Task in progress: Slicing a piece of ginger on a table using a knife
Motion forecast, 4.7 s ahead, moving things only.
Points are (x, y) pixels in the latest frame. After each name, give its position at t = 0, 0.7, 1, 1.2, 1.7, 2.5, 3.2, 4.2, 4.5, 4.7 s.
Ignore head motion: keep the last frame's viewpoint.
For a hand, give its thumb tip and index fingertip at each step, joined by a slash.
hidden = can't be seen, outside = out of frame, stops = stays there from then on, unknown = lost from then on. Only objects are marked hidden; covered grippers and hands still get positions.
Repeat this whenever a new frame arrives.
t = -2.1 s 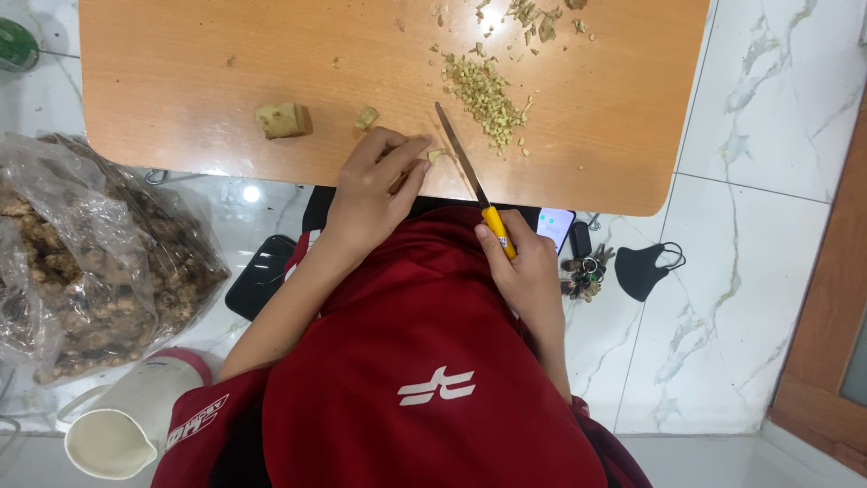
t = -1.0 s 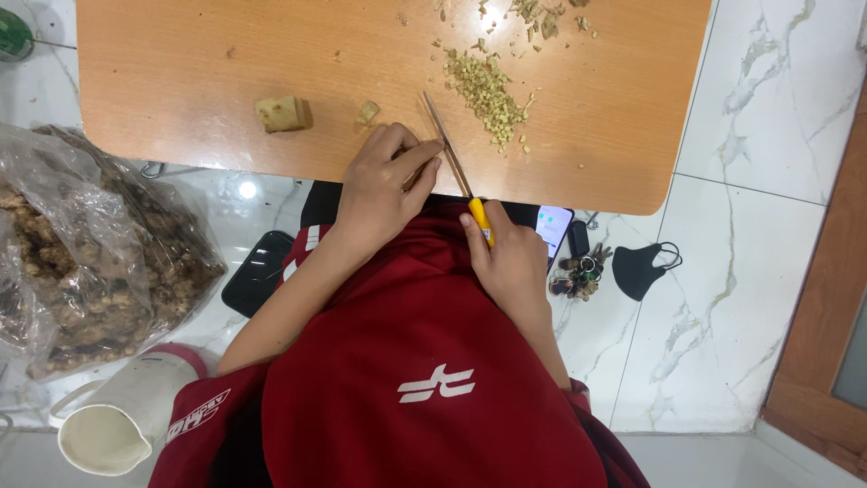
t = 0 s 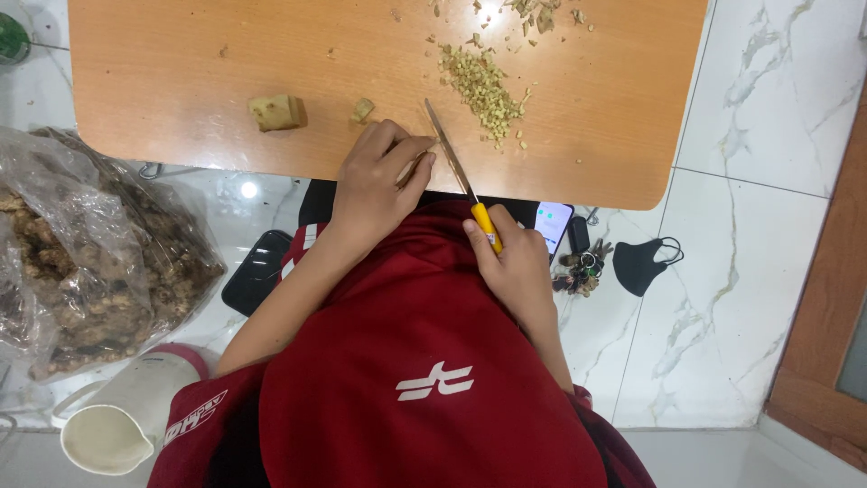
yellow-handled knife: (463, 178) (453, 162) (461, 165) (456, 169) (450, 158) (454, 167) (452, 161) (451, 161) (467, 170) (463, 170)
right hand: (471, 222)/(475, 230) (460, 206)/(470, 209) (467, 212)/(473, 222) (461, 212)/(469, 224) (457, 202)/(468, 205) (461, 208)/(469, 220) (458, 206)/(471, 207) (455, 208)/(470, 212) (471, 213)/(478, 225) (470, 215)/(478, 224)

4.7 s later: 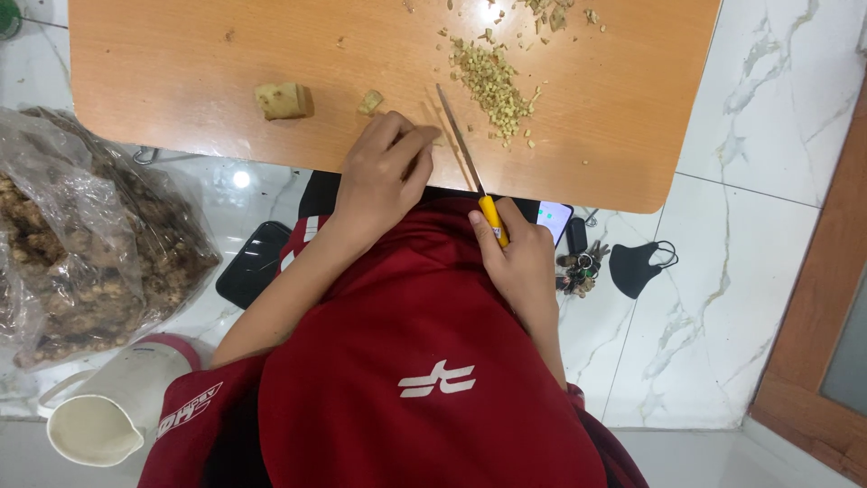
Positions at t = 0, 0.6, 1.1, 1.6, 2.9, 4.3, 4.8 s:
yellow-handled knife: (473, 167) (465, 172) (462, 169) (474, 160) (460, 168) (473, 182) (490, 169)
right hand: (478, 212)/(484, 221) (472, 215)/(476, 227) (469, 214)/(474, 225) (476, 209)/(488, 215) (468, 213)/(482, 222) (480, 225)/(488, 232) (489, 214)/(501, 228)

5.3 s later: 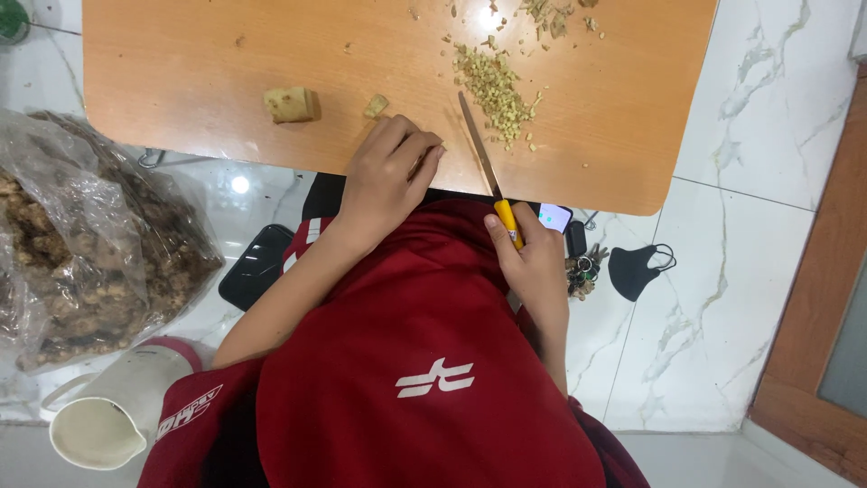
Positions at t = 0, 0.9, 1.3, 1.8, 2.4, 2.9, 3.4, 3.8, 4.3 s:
yellow-handled knife: (490, 172) (477, 163) (469, 168) (466, 172) stops
right hand: (489, 214)/(495, 234) (487, 213)/(491, 208) (483, 217)/(484, 209) (479, 218)/(479, 209) (475, 224)/(482, 209) (478, 222)/(486, 206) (472, 227)/(478, 217) (470, 225)/(479, 216) (473, 222)/(482, 208)

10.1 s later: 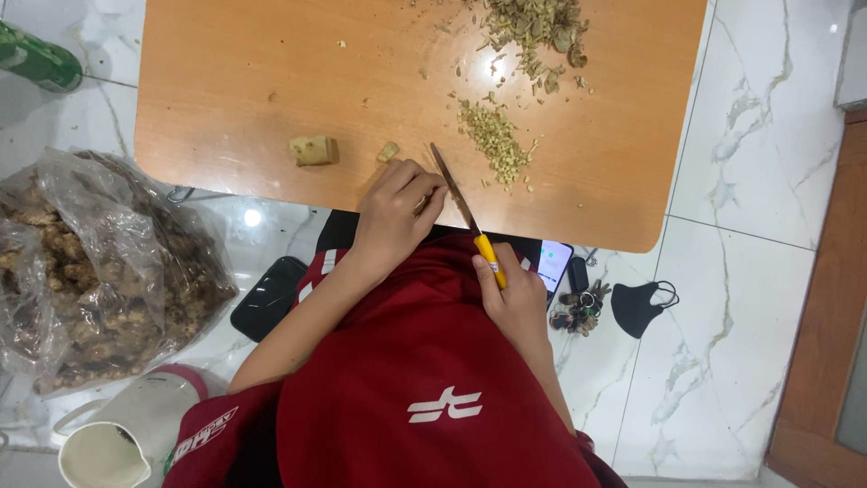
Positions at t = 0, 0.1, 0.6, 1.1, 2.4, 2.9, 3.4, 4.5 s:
yellow-handled knife: (470, 217) (470, 219) (459, 206) (483, 215) (459, 208) (504, 210) (474, 222) (517, 213)
left hand: (440, 187)/(443, 190) (439, 189)/(442, 191) (439, 187)/(442, 189) (438, 189)/(441, 192) (438, 189)/(440, 194) (438, 189)/(441, 194) (427, 185)/(437, 174) (394, 168)/(399, 172)
right hand: (481, 257)/(484, 253) (479, 257)/(482, 252) (472, 246)/(478, 243) (494, 255)/(497, 255) (471, 248)/(477, 251) (509, 250)/(509, 259) (486, 259)/(487, 260) (529, 249)/(534, 254)

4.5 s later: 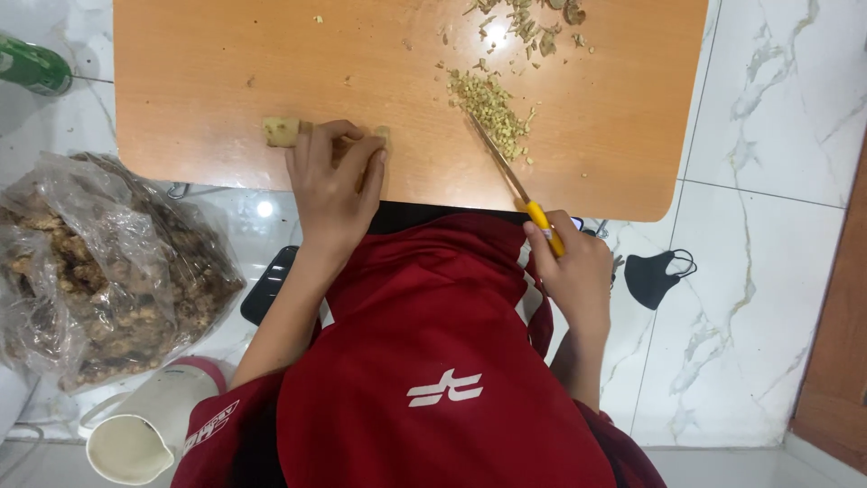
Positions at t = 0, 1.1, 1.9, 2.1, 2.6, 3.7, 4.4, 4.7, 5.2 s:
yellow-handled knife: (518, 186) (461, 186) (458, 190) (457, 190) (460, 190) (444, 183) (441, 179) (486, 175) (498, 226)
small peeled ginger piece: (381, 137) (429, 158) (426, 159) (425, 158) (425, 159) (421, 160) (420, 159) (413, 147) (431, 158)
left hand: (379, 144)/(384, 147) (432, 163)/(433, 162) (424, 163)/(425, 165) (424, 164)/(425, 166) (426, 163)/(426, 165) (423, 163)/(422, 165) (421, 164)/(419, 165) (384, 151)/(388, 145) (432, 160)/(431, 153)
right hand: (531, 223)/(538, 229) (475, 234)/(477, 228) (474, 235)/(478, 234) (474, 235)/(481, 232) (478, 234)/(484, 231) (460, 232)/(473, 226) (454, 228)/(468, 225) (486, 226)/(487, 229) (516, 265)/(524, 276)

